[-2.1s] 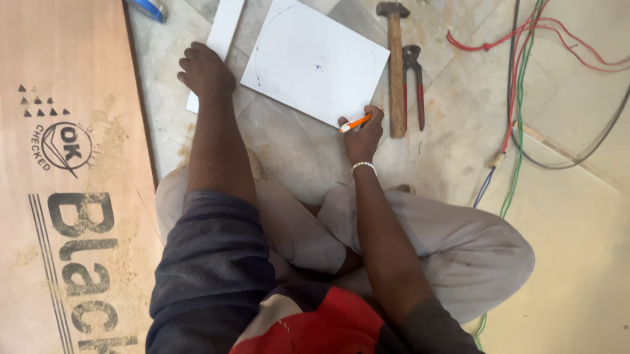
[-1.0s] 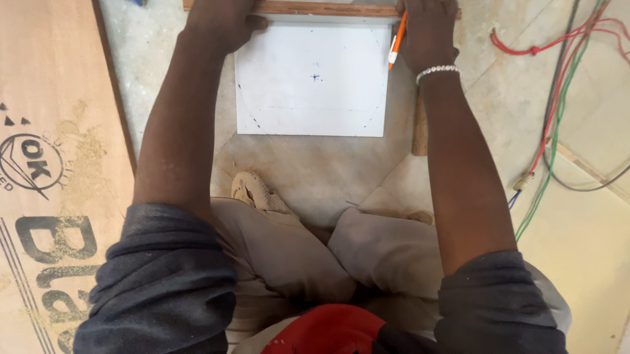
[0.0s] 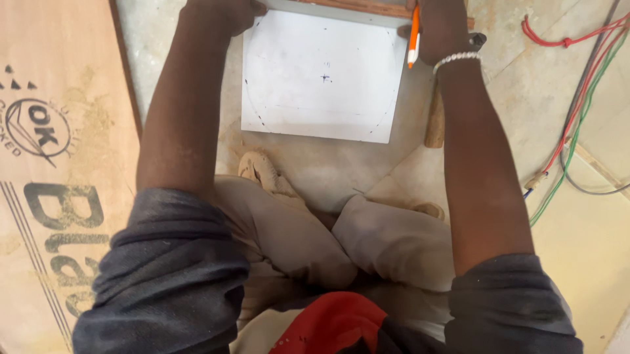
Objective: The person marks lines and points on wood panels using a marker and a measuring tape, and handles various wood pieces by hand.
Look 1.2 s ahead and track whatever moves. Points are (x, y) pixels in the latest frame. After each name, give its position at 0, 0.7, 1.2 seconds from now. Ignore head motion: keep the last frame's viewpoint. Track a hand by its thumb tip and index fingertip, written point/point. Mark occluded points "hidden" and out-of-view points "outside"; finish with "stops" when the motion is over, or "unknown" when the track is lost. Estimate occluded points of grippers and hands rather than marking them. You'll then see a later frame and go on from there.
narrow white laminated wood strip: (333, 9) (327, 28) hidden
orange and white pen: (413, 36) (407, 55) (418, 80)
left hand: (263, 9)/(253, 7) (260, 28)/(247, 20) (259, 38)/(241, 24)
right hand: (406, 24)/(416, 16) (404, 46)/(412, 29) (408, 75)/(429, 63)

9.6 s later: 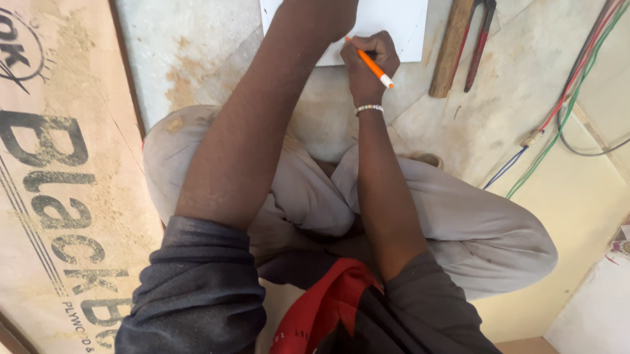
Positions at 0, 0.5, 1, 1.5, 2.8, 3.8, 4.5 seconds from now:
orange and white pen: (371, 64) (366, 64) (364, 62) (430, 96) (434, 124) (455, 116) (505, 37)
right hand: (349, 42)/(356, 46) (342, 40)/(349, 42) (346, 40)/(353, 45) (407, 67)/(415, 65) (459, 114)/(417, 96) (489, 103)/(440, 87) (483, 36)/(452, 34)

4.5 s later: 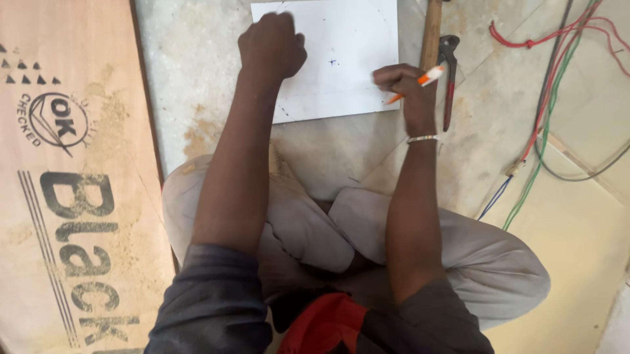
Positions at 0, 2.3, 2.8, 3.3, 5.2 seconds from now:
white laminated square panel: (331, 61) hidden hidden (391, 60) (367, 45)
orange and white pen: (415, 85) (439, 102) (439, 104) (410, 125) (457, 84)
right hand: (400, 85)/(380, 87) (466, 90)/(432, 93) (454, 87)/(436, 98) (420, 103)/(409, 89) (444, 77)/(444, 60)

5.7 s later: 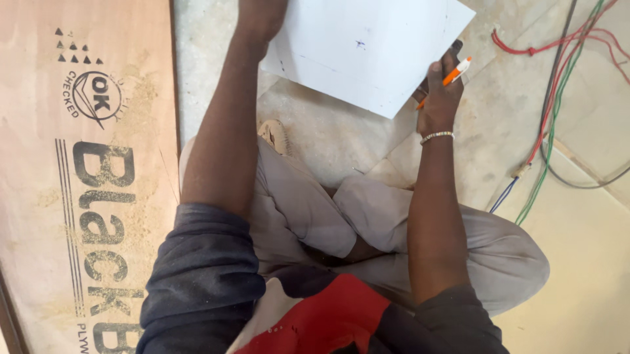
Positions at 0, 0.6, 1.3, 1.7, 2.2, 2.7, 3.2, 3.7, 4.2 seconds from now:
white laminated square panel: (361, 44) (367, 54) (375, 44) (378, 37) (365, 25) (363, 13) (392, 22) (388, 44) (369, 47)
orange and white pen: (446, 81) (440, 88) (440, 92) (435, 93) (403, 99) (428, 85) (492, 82) (491, 85) (454, 78)
left hand: outside outside/(300, 1) outside outside outside outside outside outside outside
right hand: (434, 62)/(438, 47) (429, 70)/(430, 54) (430, 73)/(427, 61) (429, 76)/(422, 63) (399, 79)/(392, 66) (435, 60)/(449, 33) (473, 65)/(493, 37) (481, 61)/(486, 40) (442, 65)/(444, 52)

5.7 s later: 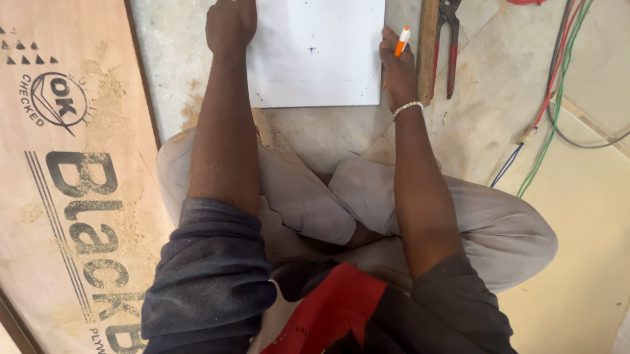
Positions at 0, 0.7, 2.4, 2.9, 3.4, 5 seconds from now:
white laminated square panel: (314, 48) (325, 44) stops
orange and white pen: (402, 43) (408, 34) (336, 76) (319, 69) (331, 62) (460, 57)
right hand: (383, 46)/(388, 34) (392, 38)/(400, 32) (316, 77)/(310, 73) (298, 95)/(310, 63) (312, 82)/(324, 55) (457, 44)/(431, 49)

